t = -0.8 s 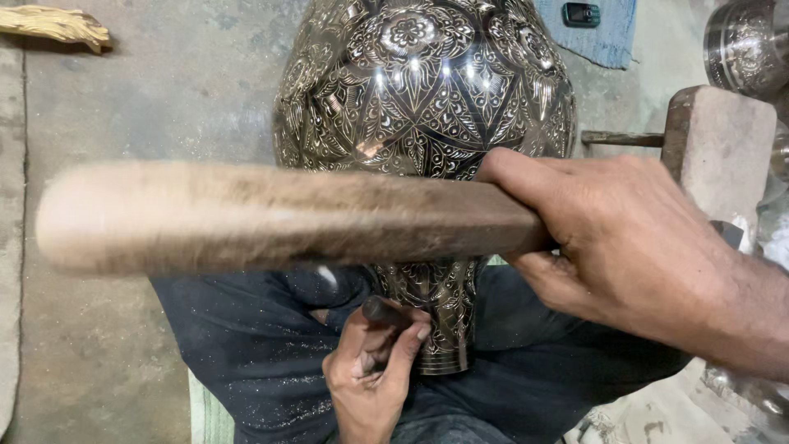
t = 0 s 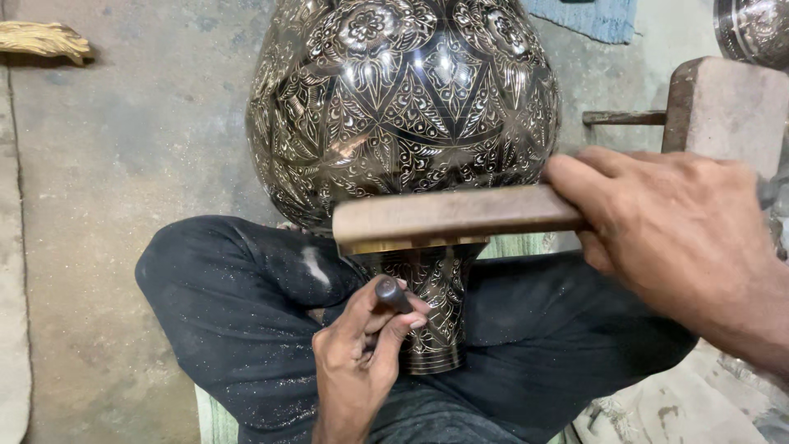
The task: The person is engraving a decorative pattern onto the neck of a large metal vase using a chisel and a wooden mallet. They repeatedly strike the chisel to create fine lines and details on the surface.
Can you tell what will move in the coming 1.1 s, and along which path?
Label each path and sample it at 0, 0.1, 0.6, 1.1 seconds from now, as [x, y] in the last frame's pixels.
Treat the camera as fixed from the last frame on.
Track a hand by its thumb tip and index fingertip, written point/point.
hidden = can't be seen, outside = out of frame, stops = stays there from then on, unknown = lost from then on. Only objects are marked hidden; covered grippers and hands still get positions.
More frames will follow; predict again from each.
wooden mallet stick: [475, 215] [435, 203] [377, 275] [381, 298]
left hand: [412, 309]/[397, 277] [413, 310]/[400, 281] [409, 315]/[412, 308] [408, 315]/[405, 294]
right hand: [584, 225]/[576, 186] [553, 221]/[543, 186] [552, 226]/[521, 205] [559, 247]/[527, 221]

